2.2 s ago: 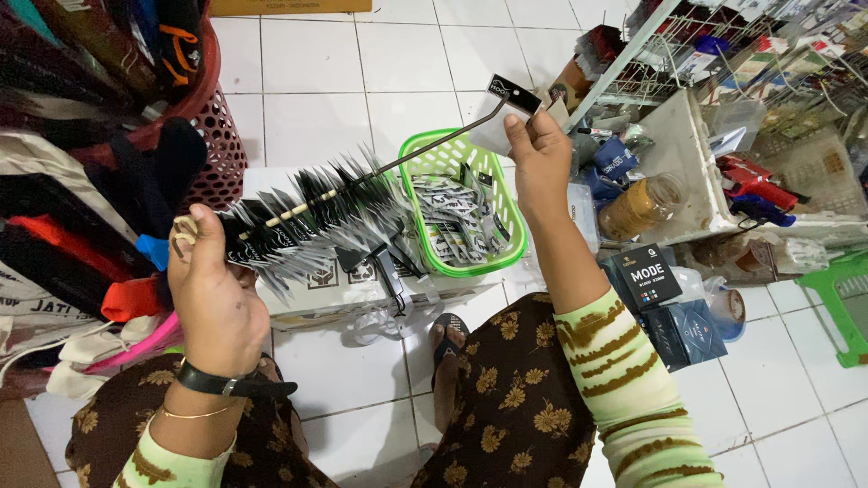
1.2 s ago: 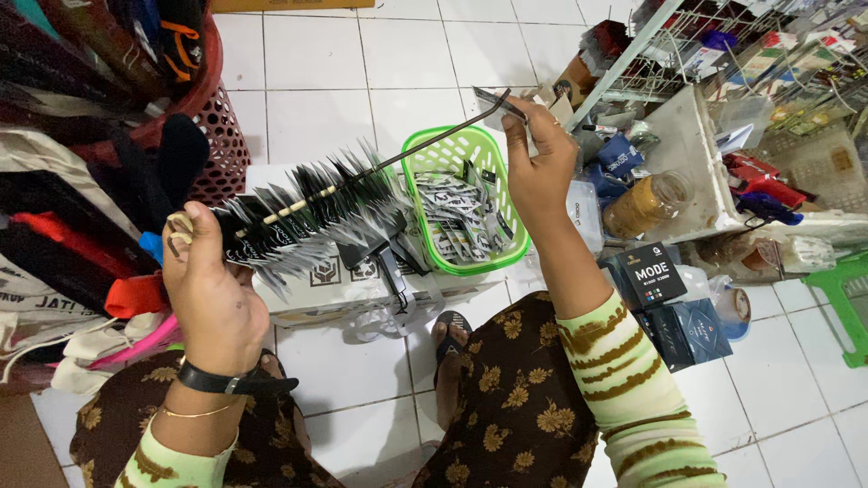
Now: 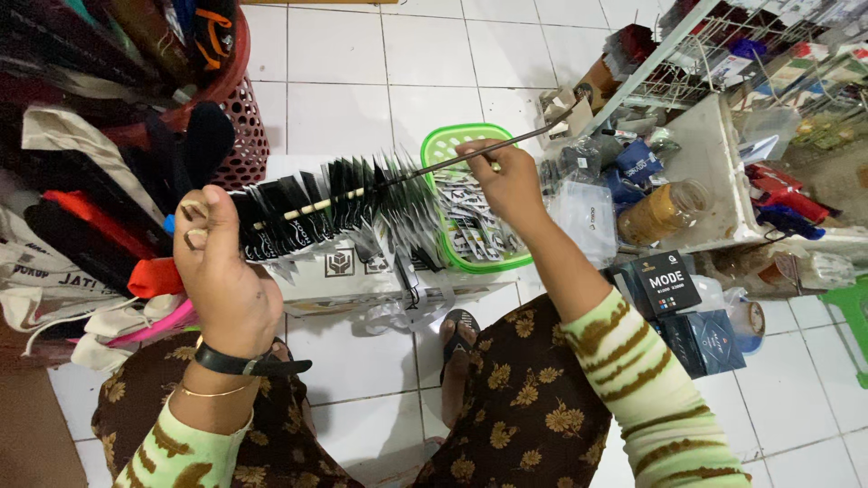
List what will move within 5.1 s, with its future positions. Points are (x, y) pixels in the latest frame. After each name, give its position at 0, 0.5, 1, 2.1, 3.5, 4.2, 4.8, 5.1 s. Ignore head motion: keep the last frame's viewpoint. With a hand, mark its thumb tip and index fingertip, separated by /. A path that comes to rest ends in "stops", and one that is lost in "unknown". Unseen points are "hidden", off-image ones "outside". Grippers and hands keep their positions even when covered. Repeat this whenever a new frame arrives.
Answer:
small packet with black header card: hidden hidden (498, 226) (542, 124) (451, 162) (420, 173) hidden hidden
left hand: (200, 195)/(207, 218) (212, 195)/(217, 222) (212, 193)/(215, 231) (223, 193)/(223, 232) (224, 195)/(229, 223) (221, 196)/(228, 220) (201, 194)/(209, 217) (203, 198)/(210, 219)
right hand: (469, 150)/(459, 145) (465, 238)/(460, 230) (480, 210)/(486, 211) (559, 121)/(564, 111) (466, 171)/(468, 162) (449, 214)/(433, 154) (466, 241)/(464, 227) (458, 241)/(476, 248)

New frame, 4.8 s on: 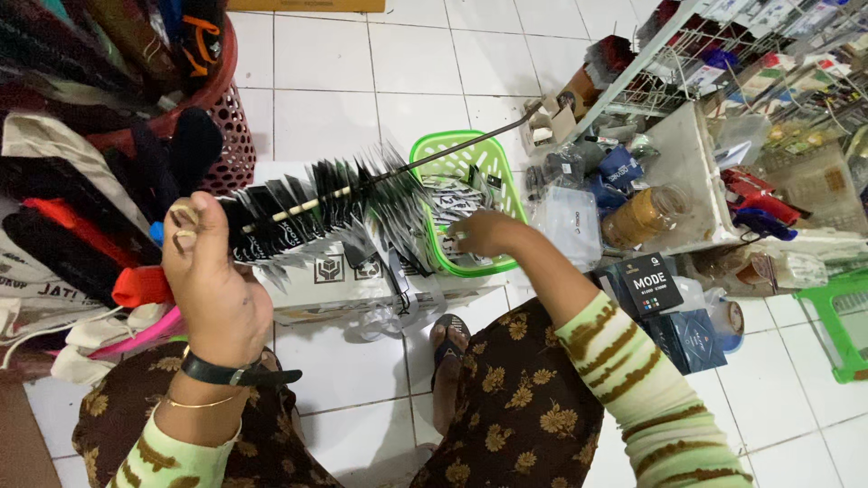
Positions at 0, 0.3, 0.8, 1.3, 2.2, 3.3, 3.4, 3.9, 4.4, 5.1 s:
small packet with black header card: hidden hidden (471, 190) (503, 137) (524, 127) (409, 185) (407, 188) hidden hidden hidden
left hand: (188, 200)/(196, 224) (189, 205)/(196, 226) (192, 201)/(198, 221) (199, 199)/(204, 240) (208, 200)/(208, 247) (204, 205)/(211, 222) (204, 204)/(211, 221) (201, 200)/(205, 220) stops
right hand: (453, 245)/(451, 232) (446, 247)/(463, 253) (477, 194)/(472, 172) (511, 140)/(525, 130) (533, 139)/(540, 123) (443, 211)/(419, 190) (461, 204)/(429, 196) (457, 263)/(461, 259) (460, 242)/(456, 234) (477, 210)/(479, 194)

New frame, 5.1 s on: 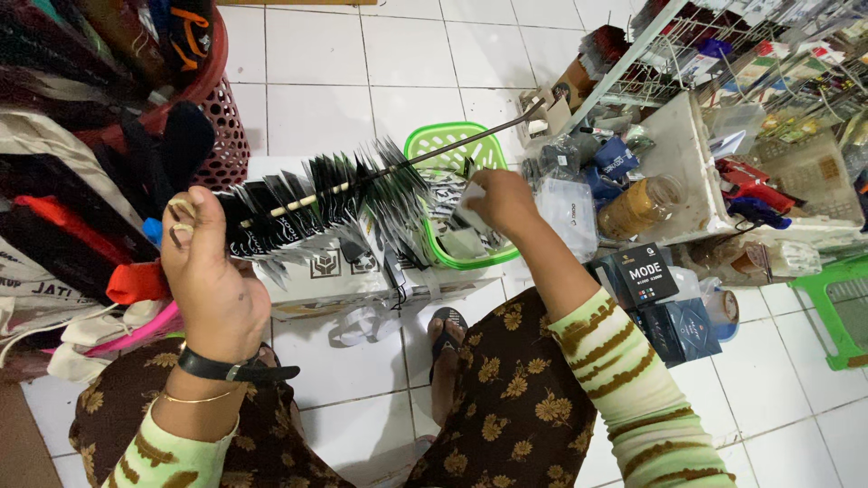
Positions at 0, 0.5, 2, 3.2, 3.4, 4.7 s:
small packet with black header card: (473, 198) (539, 109) (525, 107) (397, 169) hidden hidden
left hand: (186, 197)/(193, 216) (193, 192)/(198, 230) (194, 193)/(199, 237) (195, 197)/(203, 216) (194, 196)/(203, 210) (194, 191)/(197, 227)
right hand: (472, 201)/(473, 186) (549, 127)/(566, 113) (544, 133)/(551, 109) (446, 182)/(426, 168) (443, 181)/(439, 169) (506, 140)/(521, 159)

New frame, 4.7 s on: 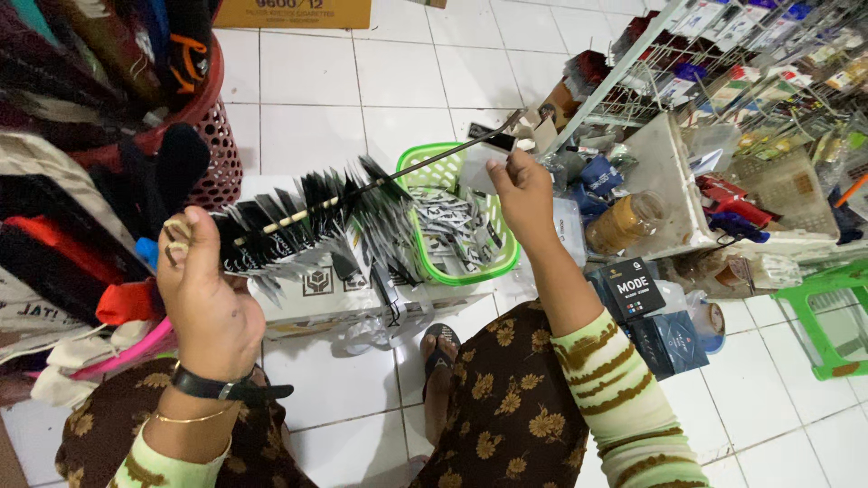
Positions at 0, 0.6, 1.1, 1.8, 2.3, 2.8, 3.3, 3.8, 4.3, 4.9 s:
small packet with black header card: (487, 155) (508, 141) (510, 142) (458, 162) (403, 198) hidden hidden hidden hidden hidden
small packet with black header card: hidden hidden hidden hidden hidden hidden hidden hidden (445, 220) (474, 182)
left hand: (189, 216)/(191, 252) (201, 218)/(202, 259) (205, 220)/(206, 256) (202, 222)/(205, 248) stops
right hand: (494, 162)/(508, 181) (517, 153)/(536, 185) (516, 155)/(530, 186) (471, 175)/(465, 164) (422, 213)/(401, 195) (446, 206)/(412, 169) (441, 264)/(445, 259) (450, 253)/(465, 251) (465, 235)/(466, 202) (496, 163)/(498, 163)

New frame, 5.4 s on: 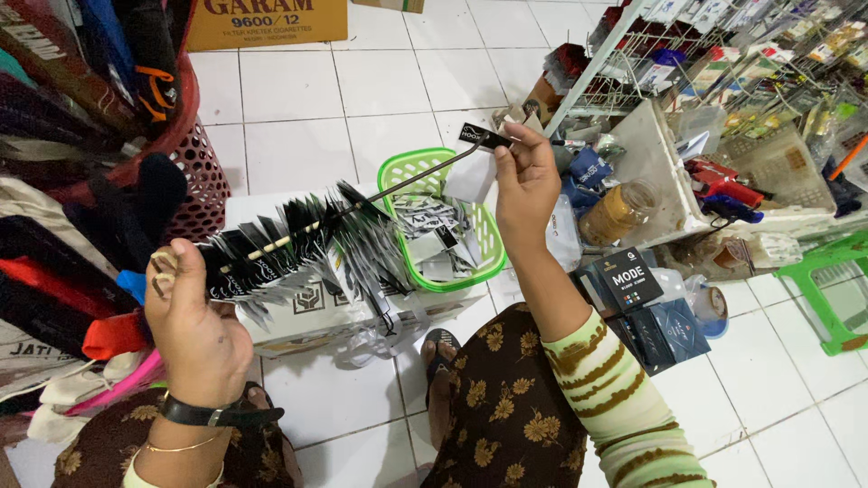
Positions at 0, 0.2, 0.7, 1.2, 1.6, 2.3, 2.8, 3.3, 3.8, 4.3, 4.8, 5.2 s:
small packet with black header card: (476, 159) (475, 158) (481, 151) (456, 164) (394, 196) hidden hidden hidden hidden hidden hidden hidden
small packet with black header card: hidden hidden hidden hidden hidden hidden hidden (457, 175) (480, 155) (480, 155) (461, 162) (421, 177)
left hand: (177, 245)/(181, 287) (180, 245)/(178, 291) (180, 248)/(179, 293) (176, 248)/(178, 294) (181, 249)/(185, 272) (172, 247)/(178, 264) (167, 248)/(174, 267) (168, 251)/(175, 271) (181, 247)/(184, 280) (186, 246)/(188, 288) (180, 249)/(185, 284) (178, 249)/(185, 268)
right hand: (502, 148)/(512, 128) (500, 152)/(510, 133) (506, 153)/(510, 138) (480, 164)/(477, 153) (419, 204)/(413, 193) (426, 217)/(428, 203) (433, 249)/(440, 242) (466, 175)/(486, 136) (495, 149)/(517, 123) (493, 154)/(511, 133) (481, 163)/(484, 157) (437, 181)/(445, 176)

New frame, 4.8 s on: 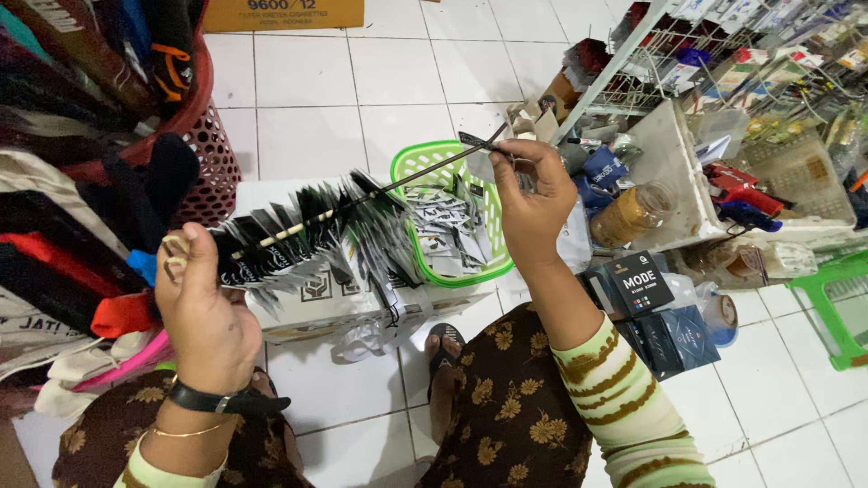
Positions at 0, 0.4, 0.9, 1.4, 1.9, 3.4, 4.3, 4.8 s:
small packet with black header card: (479, 153) (437, 167) (377, 202) hidden hidden hidden hidden hidden
small packet with black header card: hidden hidden hidden hidden hidden hidden (482, 153) (498, 147)
left hand: (190, 230)/(193, 266) (188, 230)/(194, 250) (196, 227)/(197, 246) (180, 230)/(188, 250) (177, 231)/(186, 250) (178, 231)/(178, 274) (177, 233)/(187, 251) (202, 228)/(200, 257)
right hand: (500, 155)/(503, 149) (454, 172)/(462, 166) (416, 216)/(395, 200) (438, 250)/(446, 235) (449, 230)/(456, 219) (445, 236)/(446, 227) (493, 160)/(506, 141) (521, 146)/(529, 130)

